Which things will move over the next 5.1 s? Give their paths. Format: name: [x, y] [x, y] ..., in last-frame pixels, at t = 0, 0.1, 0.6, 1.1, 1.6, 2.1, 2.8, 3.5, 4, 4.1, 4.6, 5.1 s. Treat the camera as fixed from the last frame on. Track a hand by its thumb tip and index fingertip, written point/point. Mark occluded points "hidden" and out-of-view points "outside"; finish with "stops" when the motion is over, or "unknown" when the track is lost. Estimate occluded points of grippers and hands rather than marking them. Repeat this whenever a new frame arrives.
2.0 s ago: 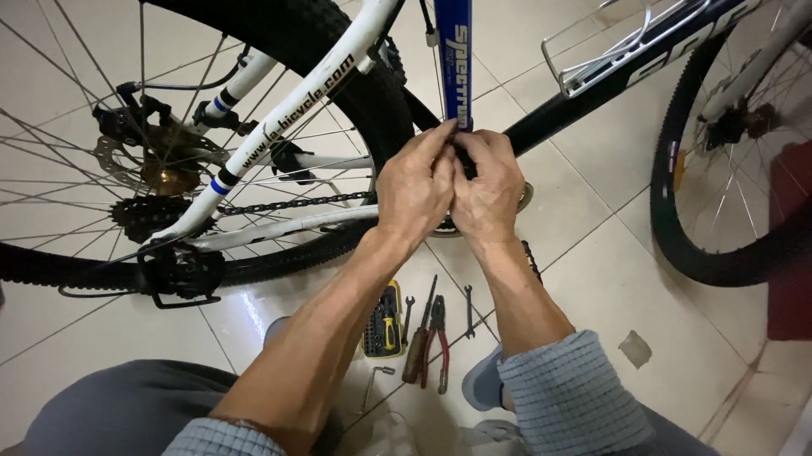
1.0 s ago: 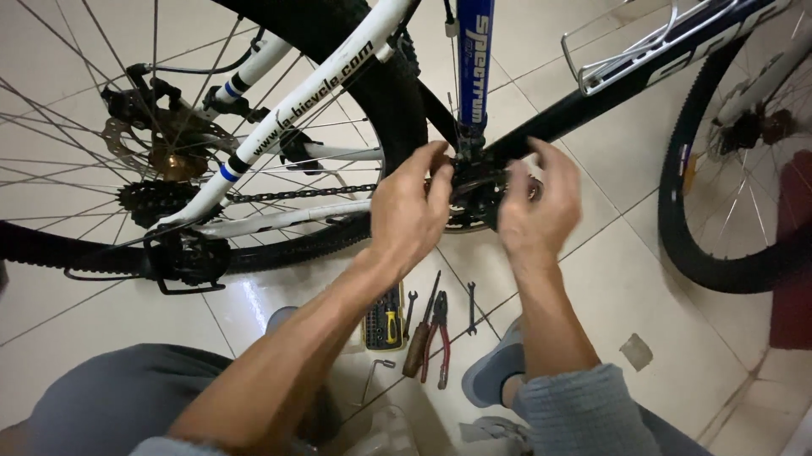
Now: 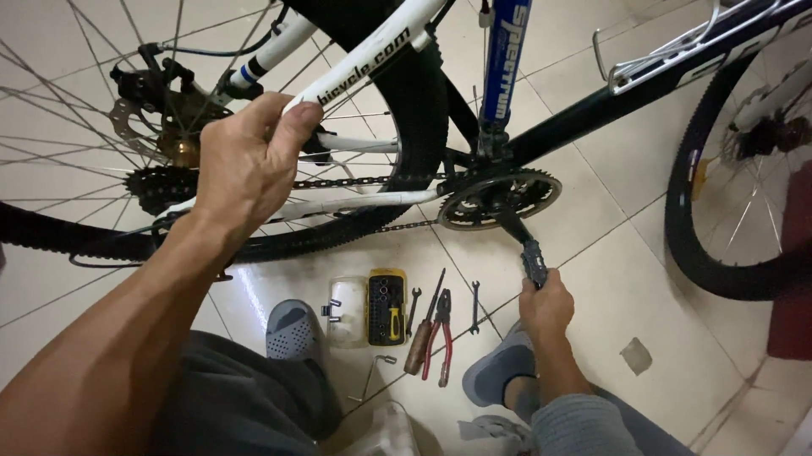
blue, white and black mountain bike: [494, 133] [492, 141] [484, 159] [474, 177] [480, 164] [470, 174] [478, 165] [444, 162] [457, 159] [471, 153] [454, 188] [475, 162]
left hand: [312, 105]/[312, 113] [312, 104]/[313, 118] [314, 106]/[318, 131] [314, 105]/[314, 136] [318, 101]/[303, 148] [316, 108]/[309, 144] [314, 104]/[302, 149] [285, 117]/[312, 142] [301, 109]/[308, 127] [304, 114]/[315, 129] [317, 101]/[287, 156] [315, 105]/[299, 153]
right hand: [527, 284]/[540, 280] [526, 284]/[536, 286] [456, 296]/[466, 288] [396, 272]/[405, 257] [655, 228]/[675, 229] [400, 298]/[418, 275] [484, 294]/[488, 290] [497, 270]/[523, 284] [659, 205]/[671, 189] [627, 239]/[633, 245] [390, 275]/[399, 262] [533, 274]/[542, 272]

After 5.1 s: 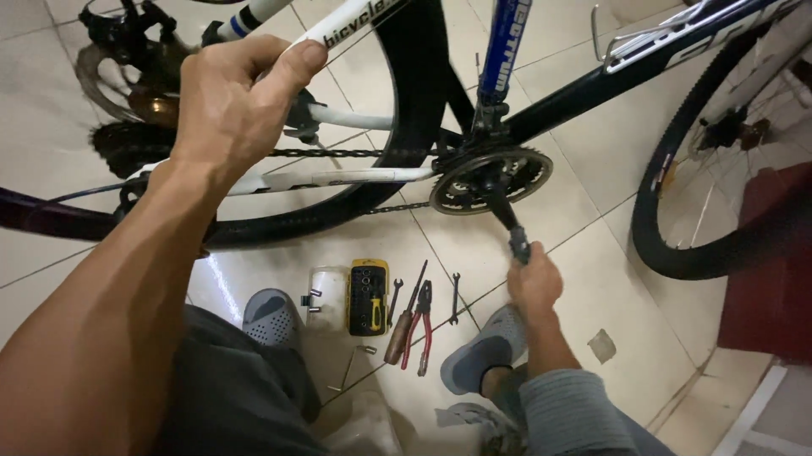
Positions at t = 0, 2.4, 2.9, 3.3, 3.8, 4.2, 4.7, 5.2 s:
blue, white and black mountain bike: [488, 114] hidden [491, 121] [488, 114] [489, 115] [480, 112] [465, 106] [471, 112]

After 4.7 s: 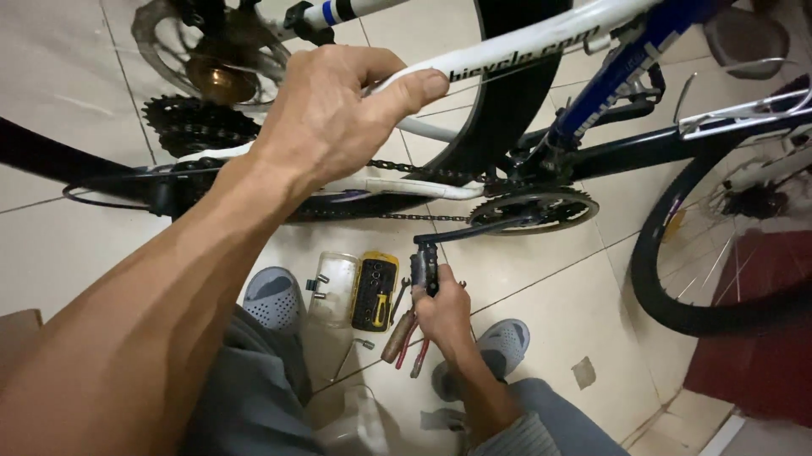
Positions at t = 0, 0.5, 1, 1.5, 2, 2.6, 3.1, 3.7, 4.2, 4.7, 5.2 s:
blue, white and black mountain bike: [553, 147] [551, 150] [556, 147] [554, 147] [567, 154] [559, 158] [556, 163] [555, 145] [575, 124] [641, 111] [734, 69]
left hand: [439, 76]/[412, 103] [434, 79]/[408, 105] [435, 76]/[410, 104] [437, 73]/[415, 100] [434, 78]/[417, 97] [436, 97]/[429, 97] [436, 100]/[427, 101] [440, 80]/[427, 102] [413, 91]/[405, 111] [409, 91]/[380, 142] unknown
right hand: [417, 286]/[422, 278] [441, 289]/[451, 284] [431, 290]/[438, 276] [553, 255]/[567, 227] [602, 283]/[613, 276] [419, 260]/[426, 254] [647, 266]/[661, 257] [406, 266]/[415, 265] [452, 276]/[446, 250] [749, 211]/[743, 176] outside

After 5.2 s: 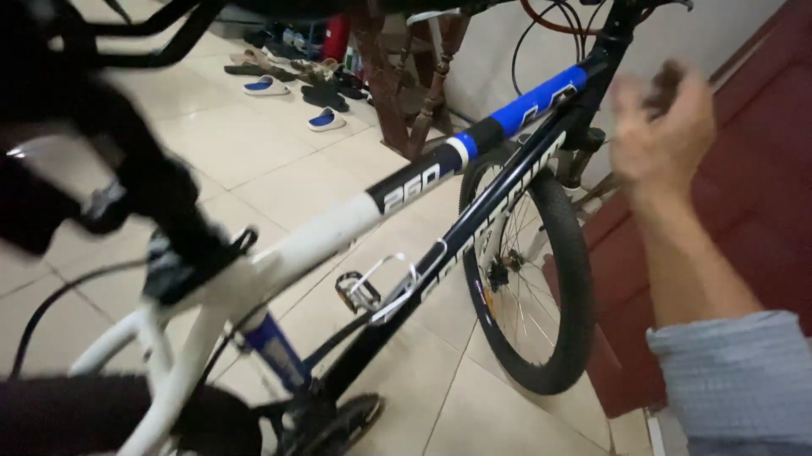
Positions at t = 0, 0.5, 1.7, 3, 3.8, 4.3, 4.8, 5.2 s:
blue, white and black mountain bike: [349, 298] [415, 236] [435, 250] [440, 228] [440, 220] [424, 236] [338, 324] [313, 344]
right hand: [623, 73]/[653, 65] [696, 7]/outside [723, 137]/[731, 123] [759, 153]/[767, 137] [752, 148]/[760, 134] [752, 139]/[759, 127] [724, 259]/[714, 247] [496, 416]/[488, 393]

